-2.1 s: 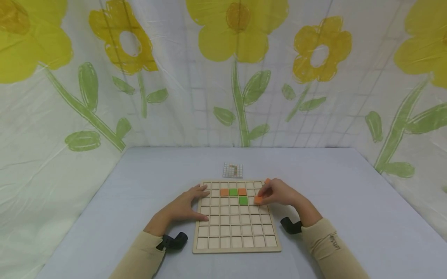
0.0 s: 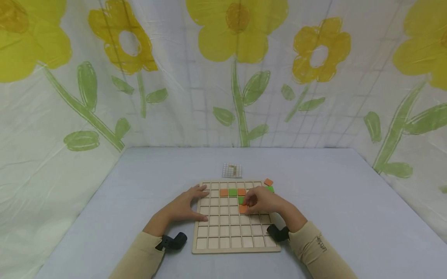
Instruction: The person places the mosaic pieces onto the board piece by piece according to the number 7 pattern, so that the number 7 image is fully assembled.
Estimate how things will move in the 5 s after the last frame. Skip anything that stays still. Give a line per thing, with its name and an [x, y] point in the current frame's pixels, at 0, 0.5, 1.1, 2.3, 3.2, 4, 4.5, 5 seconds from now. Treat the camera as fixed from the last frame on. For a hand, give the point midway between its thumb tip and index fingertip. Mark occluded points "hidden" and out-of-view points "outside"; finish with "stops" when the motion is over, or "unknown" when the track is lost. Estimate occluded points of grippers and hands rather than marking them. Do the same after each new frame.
green square mosaic tile: [270, 189] [270, 189] [270, 189] [270, 190] [270, 192] [256, 203] [249, 209] [245, 216]
right hand: [242, 210] [252, 198] [266, 190] [269, 191] [269, 193] [255, 204] [247, 210] [243, 218]

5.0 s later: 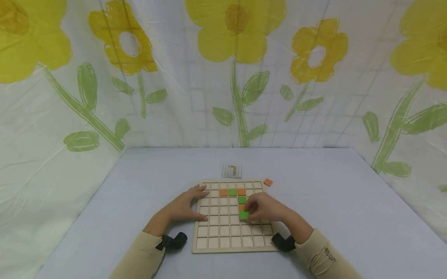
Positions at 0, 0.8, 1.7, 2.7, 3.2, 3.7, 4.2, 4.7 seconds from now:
orange square mosaic tile: [267, 182] [267, 182] hidden [268, 182] [268, 182] [270, 183] [268, 188] [261, 198]
right hand: [243, 217] [243, 219] [251, 195] [266, 182] [267, 183] [269, 183] [266, 190] [258, 198]

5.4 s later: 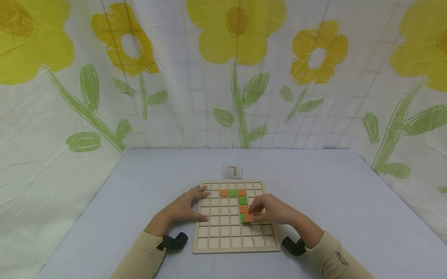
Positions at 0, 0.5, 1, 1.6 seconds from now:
orange square mosaic tile: [249, 218] [247, 225] [247, 227] [246, 229]
right hand: [247, 219] [245, 226] [245, 228] [244, 230]

